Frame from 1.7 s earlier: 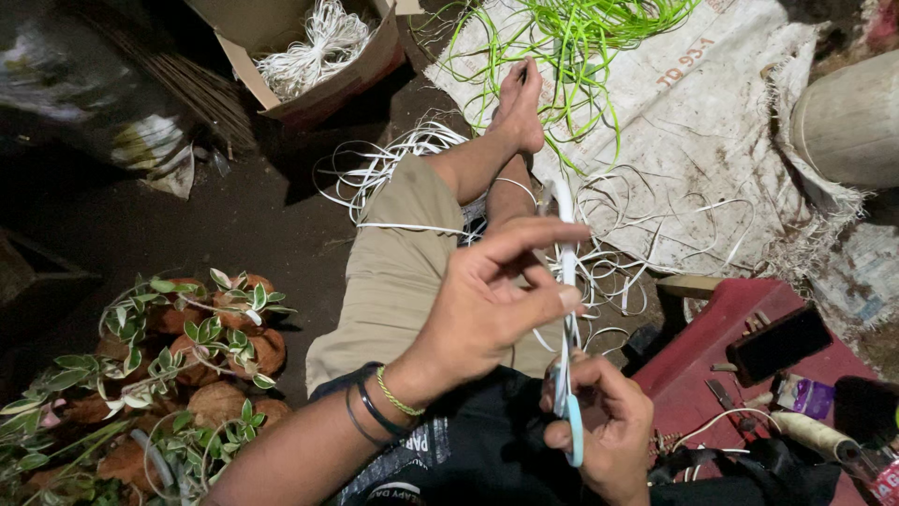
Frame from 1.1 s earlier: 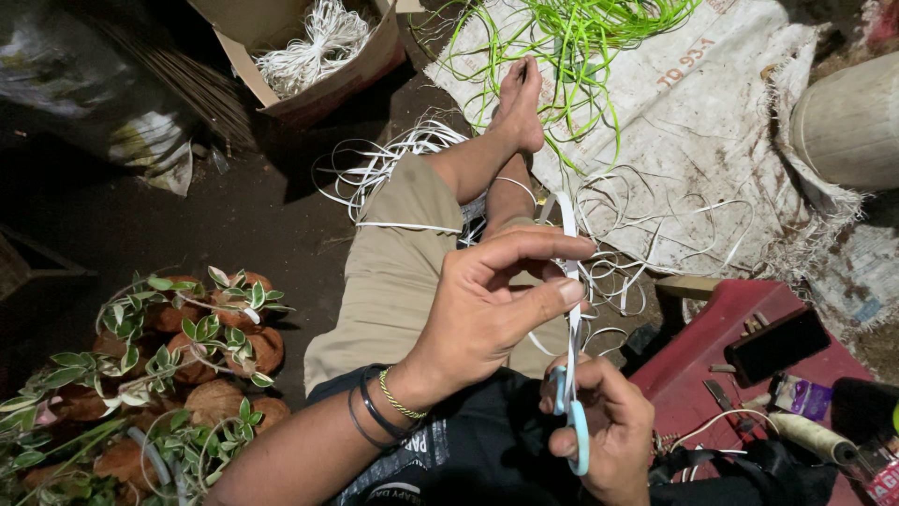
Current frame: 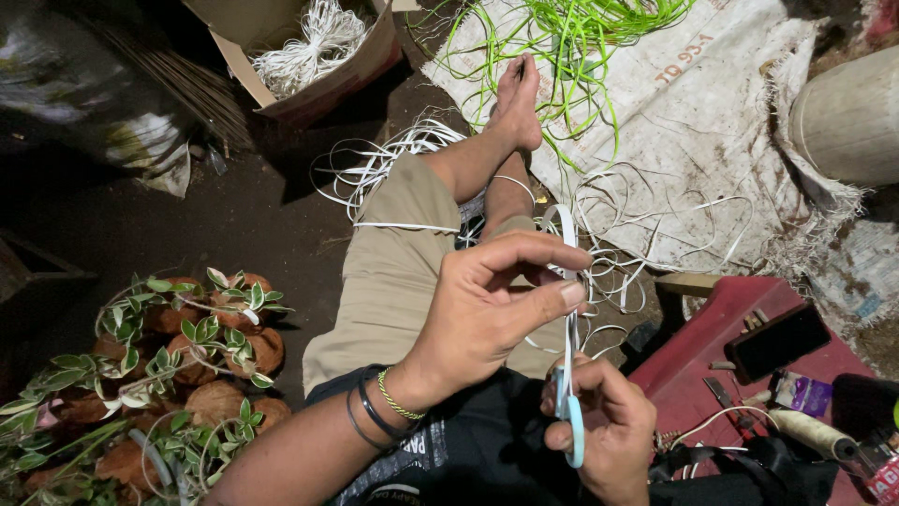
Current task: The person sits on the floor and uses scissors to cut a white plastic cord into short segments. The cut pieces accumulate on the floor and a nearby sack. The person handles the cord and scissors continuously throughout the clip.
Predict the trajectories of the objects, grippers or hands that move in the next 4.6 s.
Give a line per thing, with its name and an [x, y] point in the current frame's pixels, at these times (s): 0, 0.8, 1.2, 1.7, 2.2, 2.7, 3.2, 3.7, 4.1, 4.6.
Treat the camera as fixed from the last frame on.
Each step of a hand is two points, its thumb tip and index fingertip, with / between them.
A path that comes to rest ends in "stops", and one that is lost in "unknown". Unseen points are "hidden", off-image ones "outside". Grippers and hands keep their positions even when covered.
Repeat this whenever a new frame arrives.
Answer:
long flat white plastic cord: [570, 277] [567, 273] [563, 267] [548, 262] [571, 281] [551, 263] [573, 282] [552, 263] [567, 275] [557, 263]
left hand: [574, 296]/[581, 263] [571, 297]/[580, 251] [564, 280]/[578, 253] [548, 253]/[560, 232] [571, 296]/[583, 270] [550, 254]/[564, 229] [575, 298]/[587, 271] [553, 261]/[565, 235] [573, 305]/[579, 252] [555, 264]/[570, 236]
right hand: [549, 439]/[561, 396] [553, 436]/[558, 380] [547, 431]/[557, 391] [532, 427]/[556, 399] [556, 439]/[561, 387] [532, 424]/[557, 400] [558, 441]/[562, 386] [531, 427]/[556, 401] [557, 443]/[559, 385] [537, 432]/[561, 406]

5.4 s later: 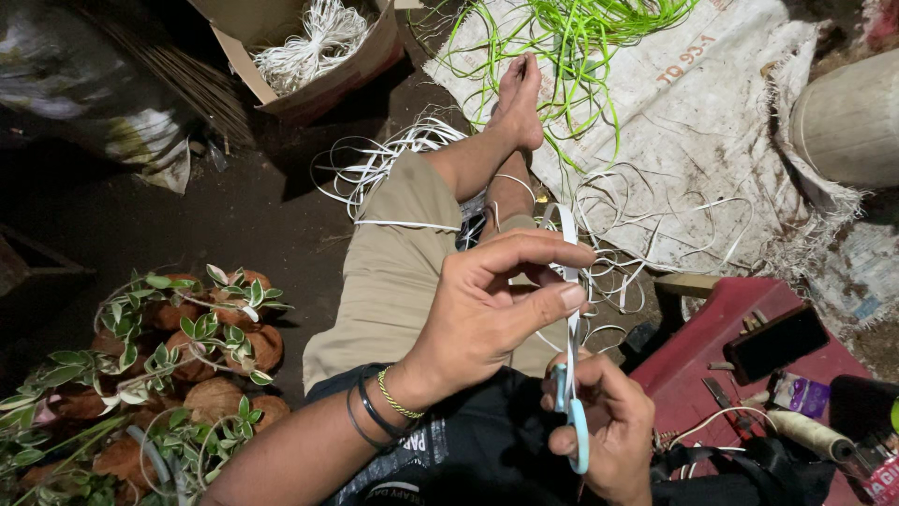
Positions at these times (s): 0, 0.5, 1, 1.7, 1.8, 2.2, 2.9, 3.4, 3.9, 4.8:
long flat white plastic cord: [572, 275] [552, 262] [571, 282] [567, 267] [574, 272] [570, 267] [575, 278] [555, 261] [573, 278] [556, 267]
left hand: [577, 301]/[586, 259] [553, 262]/[566, 241] [572, 296]/[581, 272] [575, 295]/[582, 238] [578, 302]/[585, 244] [572, 300]/[579, 239] [574, 302]/[587, 269] [554, 263]/[571, 240] [572, 298]/[583, 267] [560, 275]/[571, 252]
right hand: [557, 441]/[559, 384] [530, 430]/[554, 400] [554, 438]/[559, 384] [554, 437]/[562, 387] [562, 441]/[562, 377] [546, 437]/[563, 397] [559, 440]/[559, 384] [530, 419]/[555, 397] [558, 439]/[560, 382] [534, 429]/[555, 396]

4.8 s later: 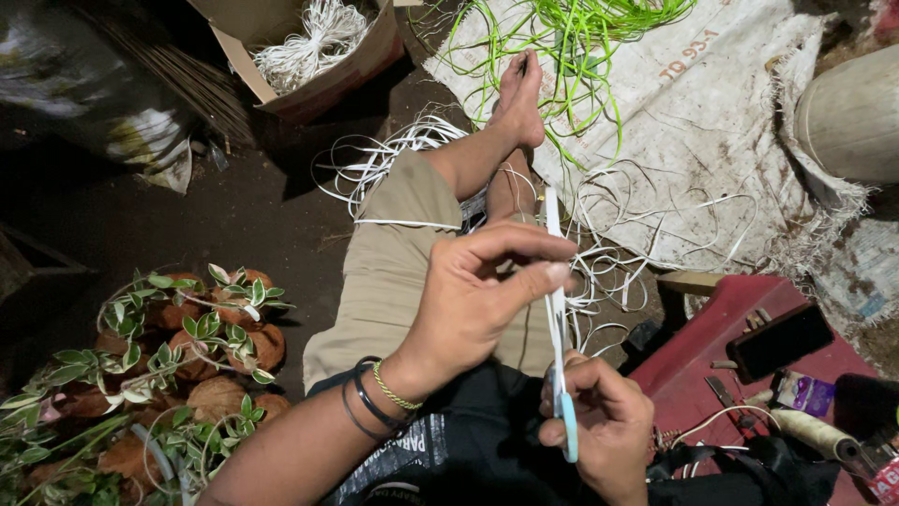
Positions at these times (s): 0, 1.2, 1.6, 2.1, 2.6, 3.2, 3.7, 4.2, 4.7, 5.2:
long flat white plastic cord: [556, 267] [572, 277] [575, 282] [551, 262] [575, 286] [559, 268] [575, 287] [552, 265] [569, 276] [553, 254]
left hand: [560, 276]/[571, 252] [574, 297]/[583, 269] [576, 304]/[587, 272] [553, 262]/[564, 239] [575, 309]/[587, 278] [559, 270]/[572, 251] [574, 305]/[588, 281] [554, 265]/[570, 242] [571, 302]/[579, 252] [557, 275]/[564, 214]
right hand: [534, 430]/[555, 396] [557, 441]/[558, 382] [557, 447]/[559, 390] [534, 433]/[555, 399] [558, 446]/[558, 385] [534, 436]/[553, 394] [559, 445]/[561, 379] [527, 425]/[555, 401] [550, 439]/[557, 385] [532, 428]/[555, 401]

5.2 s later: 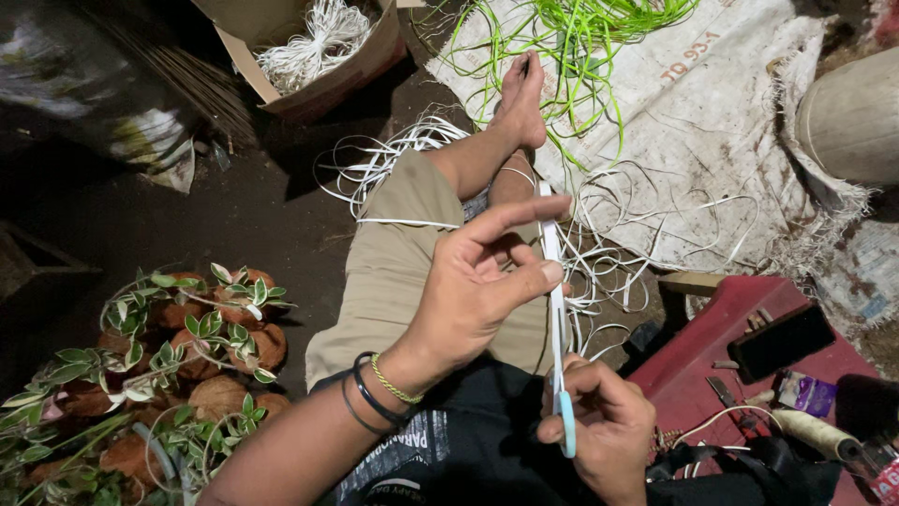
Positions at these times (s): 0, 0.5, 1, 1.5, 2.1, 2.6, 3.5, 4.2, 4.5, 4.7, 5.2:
long flat white plastic cord: [552, 253] [565, 264] [563, 263] [564, 270] [566, 269] [555, 260] [567, 273] [573, 281] [565, 265] [553, 259] [574, 277]
left hand: [556, 274]/[563, 212] [568, 284]/[579, 247] [570, 281]/[579, 249] [568, 286]/[577, 258] [568, 295]/[576, 248] [558, 278]/[569, 240] [568, 293]/[579, 258] [574, 301]/[584, 273] [567, 292]/[576, 245] [556, 257]/[571, 234] [574, 304]/[588, 259]
right hand: [531, 426]/[554, 400] [554, 438]/[556, 379] [543, 435]/[560, 394] [552, 434]/[560, 383] [549, 436]/[562, 393] [552, 444]/[554, 391] [552, 440]/[561, 396] [563, 444]/[561, 380] [543, 435]/[565, 400] [533, 428]/[557, 397] [560, 449]/[557, 386]

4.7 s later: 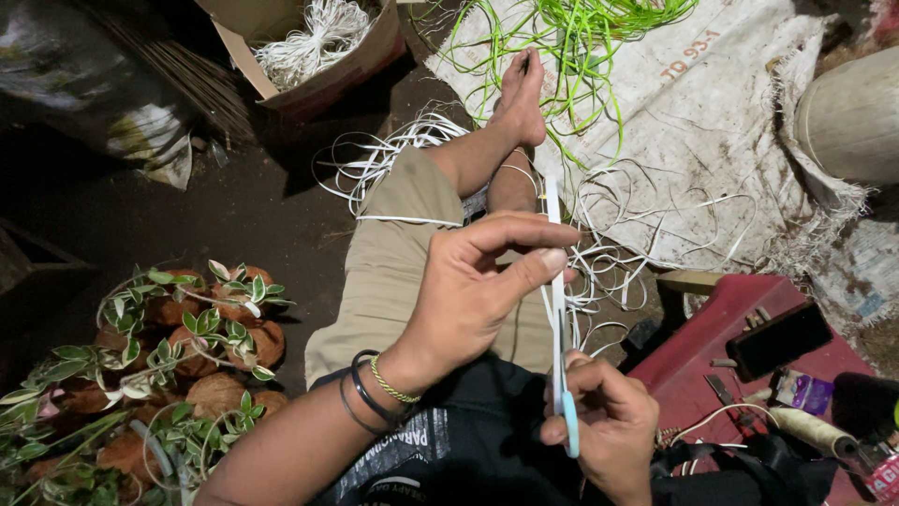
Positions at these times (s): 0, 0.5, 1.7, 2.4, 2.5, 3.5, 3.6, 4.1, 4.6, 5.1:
long flat white plastic cord: [556, 259] [578, 276] [572, 266] [576, 280] [572, 277] [576, 274] [573, 263] [578, 284] [569, 267] [574, 279]
left hand: [560, 257]/[575, 233] [578, 304]/[593, 259] [566, 295]/[581, 249] [574, 302]/[587, 268] [570, 298]/[584, 262] [576, 299]/[588, 258] [570, 296]/[582, 238] [577, 305]/[589, 280] [570, 289]/[583, 251] [577, 296]/[590, 270]
right hand: [534, 427]/[558, 397] [562, 449]/[559, 386] [547, 437]/[563, 396] [563, 443]/[561, 377] [550, 438]/[561, 386] [554, 439]/[566, 397] [544, 434]/[565, 398] [567, 445]/[565, 382] [536, 436]/[564, 402] [563, 441]/[562, 379]

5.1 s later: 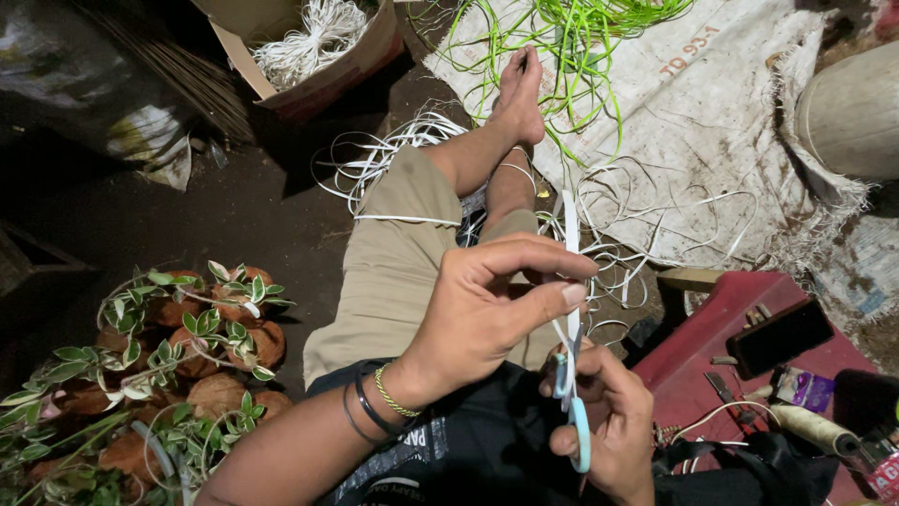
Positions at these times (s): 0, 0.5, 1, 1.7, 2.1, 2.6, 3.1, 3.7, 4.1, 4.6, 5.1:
long flat white plastic cord: [573, 280] [569, 270] [576, 284] [552, 262] [574, 281] [561, 263] [576, 277] [558, 255] [577, 277] [573, 273] [563, 265]
left hand: [576, 297]/[589, 270] [573, 292]/[583, 255] [573, 305]/[588, 280] [554, 263]/[570, 239] [574, 305]/[587, 275] [560, 272]/[577, 243] [579, 305]/[593, 260] [559, 283]/[568, 223] [575, 299]/[593, 265] [571, 297]/[590, 259] [561, 266]/[580, 244]
right hand: [562, 443]/[562, 380] [548, 441]/[563, 400] [564, 445]/[560, 372] [526, 430]/[554, 396] [564, 446]/[560, 381] [538, 436]/[561, 400] [565, 444]/[560, 380] [536, 435]/[555, 396] [564, 438]/[555, 356] [555, 444]/[560, 390] [539, 435]/[559, 397]

